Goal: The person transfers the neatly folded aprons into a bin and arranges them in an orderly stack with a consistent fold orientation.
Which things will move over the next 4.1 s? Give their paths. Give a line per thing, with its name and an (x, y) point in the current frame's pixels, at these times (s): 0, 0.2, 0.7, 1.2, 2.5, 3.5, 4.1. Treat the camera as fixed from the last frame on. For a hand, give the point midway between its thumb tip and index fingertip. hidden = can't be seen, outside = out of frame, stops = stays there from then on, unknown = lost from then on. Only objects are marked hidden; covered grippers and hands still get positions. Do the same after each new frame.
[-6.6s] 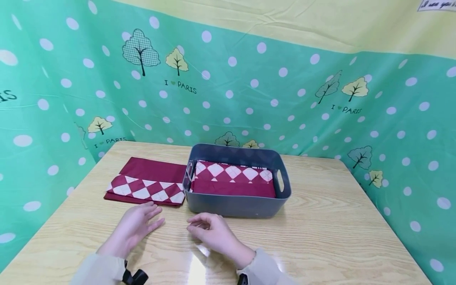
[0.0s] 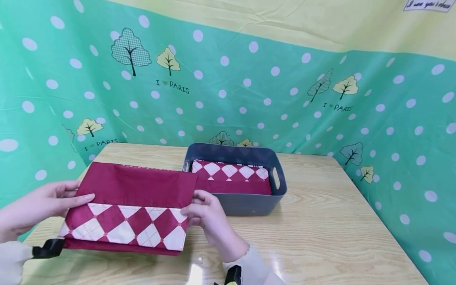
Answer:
folded maroon apron with white diamond band: (131, 206) (135, 200) (151, 190) (167, 185) (208, 172) (232, 155) hidden
left hand: (89, 194) (92, 187) (105, 176) (120, 173) (159, 158) (188, 142) unknown
right hand: (178, 205) (184, 199) (203, 185) (219, 174) (255, 161) (273, 148) unknown

